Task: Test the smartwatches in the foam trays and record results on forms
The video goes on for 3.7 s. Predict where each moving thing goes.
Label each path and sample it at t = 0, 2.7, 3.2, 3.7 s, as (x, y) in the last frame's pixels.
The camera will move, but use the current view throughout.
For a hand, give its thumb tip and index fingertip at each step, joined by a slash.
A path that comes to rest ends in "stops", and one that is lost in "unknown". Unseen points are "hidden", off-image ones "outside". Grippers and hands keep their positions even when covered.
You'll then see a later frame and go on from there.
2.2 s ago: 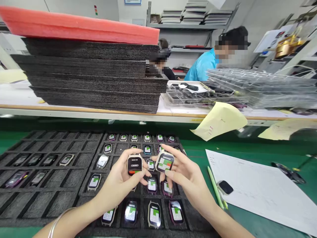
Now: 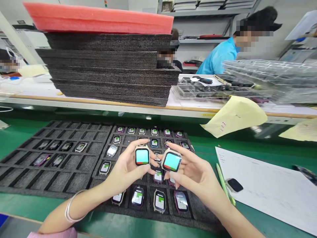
black foam tray full of smartwatches: (150, 172) (150, 162) (117, 153) (73, 153)
left hand: (152, 165)/(150, 142) (87, 191)/(90, 179) (40, 177)/(45, 175) outside

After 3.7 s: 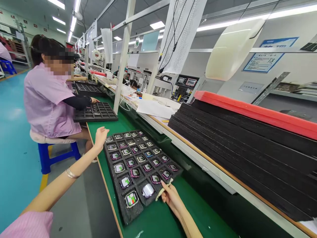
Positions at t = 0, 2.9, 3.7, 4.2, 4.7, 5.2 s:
black foam tray full of smartwatches: (138, 165) (169, 178) stops

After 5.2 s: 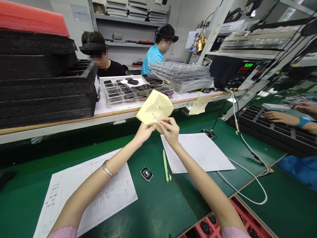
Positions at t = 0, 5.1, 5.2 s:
light green pen: (165, 166) (163, 153) (157, 152)
left hand: (158, 125)/(159, 118) (152, 168)/(148, 165) (152, 180)/(145, 168)
right hand: (159, 123)/(157, 120) (145, 155)/(149, 158) (143, 156)/(147, 158)

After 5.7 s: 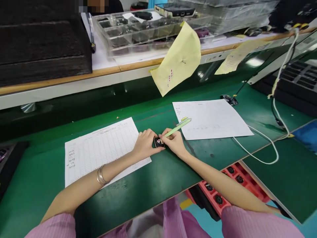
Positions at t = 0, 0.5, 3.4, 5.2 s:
light green pen: (176, 128) (174, 130) (179, 141) hidden
paper form with few entries: (211, 119) (211, 119) (206, 125) hidden
left hand: (164, 147)/(157, 139) (163, 147)/(157, 140) outside (132, 217)/(141, 197)
right hand: (158, 135)/(163, 138) (158, 137)/(163, 140) (176, 137)/(175, 130) unknown

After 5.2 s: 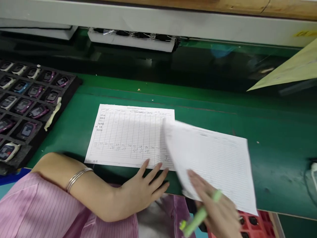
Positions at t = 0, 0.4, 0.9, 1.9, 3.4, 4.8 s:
light green pen: hidden (183, 213) (196, 181) (245, 180) (202, 195) (191, 176)
paper form with many entries: (133, 136) (133, 136) (133, 136) (129, 131) hidden (117, 138)
paper form with few entries: hidden (193, 162) (196, 153) (209, 144) (171, 161) (170, 143)
left hand: (154, 194)/(167, 183) (150, 219)/(145, 209) (139, 182)/(140, 179) (145, 167)/(156, 154) unknown

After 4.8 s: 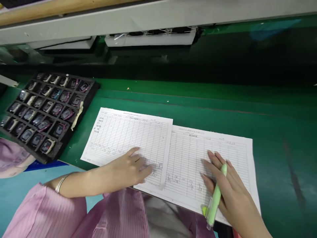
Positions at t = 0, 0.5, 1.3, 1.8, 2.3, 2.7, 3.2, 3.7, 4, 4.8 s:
light green pen: (216, 197) (213, 191) (203, 202) (216, 195) (275, 196) (250, 187) stops
paper form with many entries: (130, 142) (129, 141) (120, 133) stops
left hand: (144, 177)/(149, 167) (145, 162)/(141, 152) (129, 189)/(138, 184) (140, 192)/(144, 167) (137, 186)/(140, 171) stops
right hand: (205, 177)/(202, 160) (202, 175)/(199, 159) (192, 184)/(187, 170) (200, 164)/(194, 156) (212, 169)/(204, 172) (202, 166)/(202, 165) (201, 167)/(204, 176) stops

